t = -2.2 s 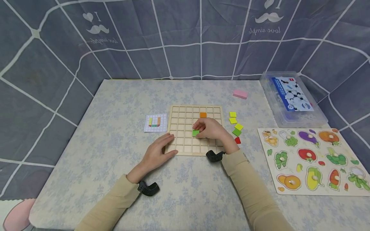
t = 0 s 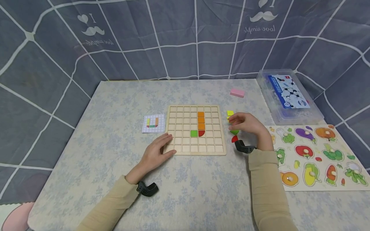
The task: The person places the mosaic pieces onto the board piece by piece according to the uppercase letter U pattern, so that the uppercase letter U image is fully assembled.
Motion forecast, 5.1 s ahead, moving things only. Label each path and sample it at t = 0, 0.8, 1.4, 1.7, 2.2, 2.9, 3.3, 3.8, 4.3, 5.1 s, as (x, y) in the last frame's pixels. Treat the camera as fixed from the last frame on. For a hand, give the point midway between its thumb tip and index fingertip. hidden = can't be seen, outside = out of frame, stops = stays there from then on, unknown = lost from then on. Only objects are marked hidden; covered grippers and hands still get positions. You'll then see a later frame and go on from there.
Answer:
green square tile: (235, 132) (233, 130) (232, 128) (231, 128) (231, 127) (225, 123) (203, 122) (187, 129) (186, 133) (186, 134)
right hand: (227, 124) (230, 128) (228, 127) (229, 127) (229, 128) (222, 123) (200, 123) (183, 130) (182, 134) (182, 134)

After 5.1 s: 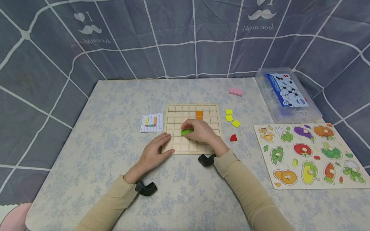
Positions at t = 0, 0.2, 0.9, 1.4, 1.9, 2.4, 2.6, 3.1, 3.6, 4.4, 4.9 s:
red quarter-circle tile: (234, 138) (234, 138) (234, 138) (234, 138) (234, 138) (234, 138) (233, 138) (233, 136) (232, 135) (228, 133) (227, 131)
right hand: (181, 133) (181, 132) (198, 120) (222, 119) (227, 126) (227, 131) (227, 133) (227, 135) (227, 134) (226, 134) (225, 132)

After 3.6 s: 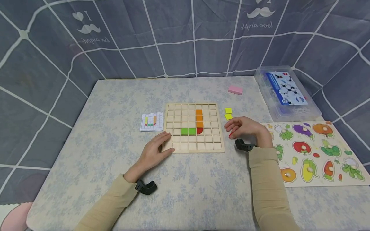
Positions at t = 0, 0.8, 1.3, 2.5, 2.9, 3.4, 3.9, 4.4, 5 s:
red quarter-circle tile: (232, 133) (228, 131) (226, 130) (202, 125) (185, 125) (177, 130) stops
right hand: (226, 133) (225, 132) (224, 130) (201, 122) (182, 123) (175, 128) (174, 130) (187, 116) (220, 102)

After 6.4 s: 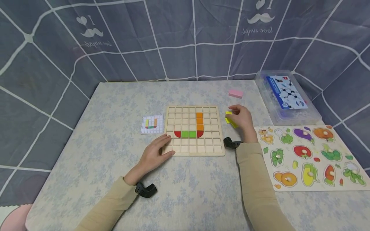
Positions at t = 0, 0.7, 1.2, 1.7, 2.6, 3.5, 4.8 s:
yellow square tile: (229, 113) (229, 114) (229, 114) (229, 113) (191, 119) (177, 128) (177, 128)
right hand: (227, 112) (227, 113) (228, 112) (228, 112) (189, 118) (176, 128) (183, 124)

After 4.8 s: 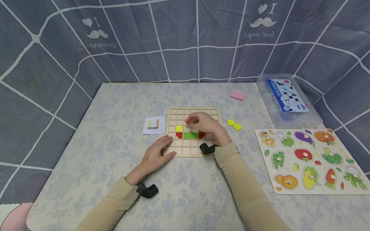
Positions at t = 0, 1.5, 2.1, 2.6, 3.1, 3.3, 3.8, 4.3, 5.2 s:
yellow square tile: (231, 122) (231, 122) (230, 123) (231, 121) (230, 121) (230, 120) (224, 115) (196, 113) (180, 122)
right hand: (185, 125) (226, 115) (226, 117) (227, 119) (227, 119) (227, 119) (221, 114) (193, 113) (177, 122)

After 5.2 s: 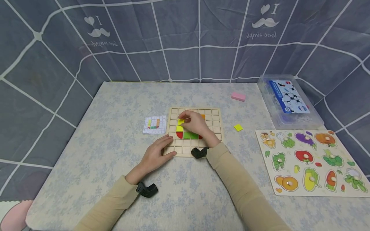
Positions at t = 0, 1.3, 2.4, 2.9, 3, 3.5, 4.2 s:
right hand: (178, 121) (193, 111) (232, 114) (234, 118) (234, 118) (235, 119) (234, 124)

